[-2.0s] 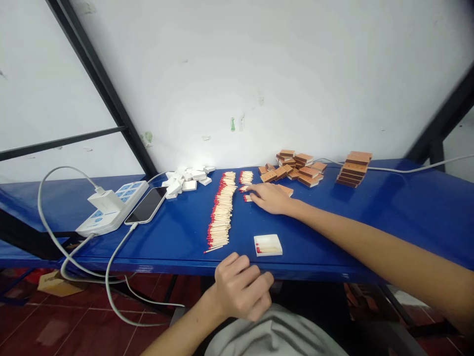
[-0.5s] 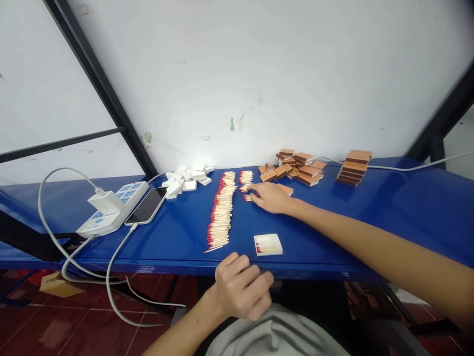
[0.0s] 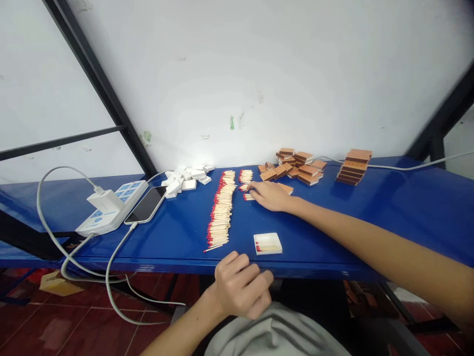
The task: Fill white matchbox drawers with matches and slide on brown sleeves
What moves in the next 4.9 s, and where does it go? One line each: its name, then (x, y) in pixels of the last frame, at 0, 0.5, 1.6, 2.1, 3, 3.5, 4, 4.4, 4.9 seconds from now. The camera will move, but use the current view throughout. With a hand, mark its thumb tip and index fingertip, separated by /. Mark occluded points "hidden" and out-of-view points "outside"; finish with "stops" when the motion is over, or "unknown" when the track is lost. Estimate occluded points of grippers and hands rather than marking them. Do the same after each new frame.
small bunch of red-tipped matches: (249, 197) (249, 197) (249, 197) (249, 197) (249, 197) (248, 200) (248, 202) (249, 203) (251, 207)
left hand: (259, 280)/(269, 279) (258, 280)/(269, 280) (259, 280)/(269, 279) (259, 280)/(269, 279) (259, 278)/(274, 270) (260, 278)/(274, 270) (260, 278)/(274, 270) (260, 279)/(273, 272) (261, 277)/(272, 274)
right hand: (251, 191)/(249, 191) (254, 190)/(250, 189) (254, 191)/(246, 190) (253, 190)/(249, 194) (253, 201)/(249, 197) (257, 201)/(254, 203) unknown

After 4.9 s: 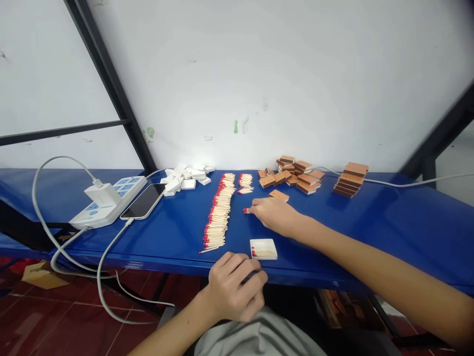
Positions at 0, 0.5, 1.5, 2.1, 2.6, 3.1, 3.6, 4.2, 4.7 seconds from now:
small bunch of red-tipped matches: (248, 211) (247, 209) (248, 209) (248, 211) (250, 212) (254, 212) (256, 211) (261, 242) (261, 241)
left hand: (254, 281)/(265, 279) (254, 280)/(265, 278) (254, 281)/(265, 279) (254, 281)/(265, 279) (254, 282)/(264, 278) (254, 281)/(265, 279) (254, 281)/(265, 278) (256, 274)/(264, 254) (257, 265)/(259, 246)
right hand: (258, 211)/(253, 215) (260, 211)/(253, 215) (256, 210)/(246, 211) (257, 210)/(249, 213) (257, 213)/(250, 214) (260, 214)/(251, 215) (262, 216)/(254, 214) (269, 249)/(257, 245) (267, 246)/(256, 242)

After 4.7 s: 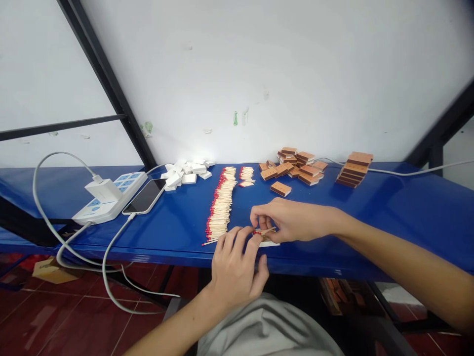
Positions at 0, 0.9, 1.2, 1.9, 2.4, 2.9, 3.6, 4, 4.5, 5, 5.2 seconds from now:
left hand: (262, 256)/(263, 237) (263, 264)/(269, 250) (264, 264)/(270, 252) (262, 265)/(270, 251) (263, 264)/(270, 253) (263, 265)/(271, 254) (265, 264)/(272, 245) (265, 266)/(272, 250) stops
right hand: (271, 237)/(260, 233) (272, 239)/(274, 236) (269, 243)/(274, 239) (264, 234)/(273, 233) (263, 237)/(271, 233) (262, 242)/(270, 235) (256, 198)/(255, 201) (253, 188)/(249, 175) (253, 189)/(248, 187) (253, 189)/(251, 191) (253, 189)/(252, 191)

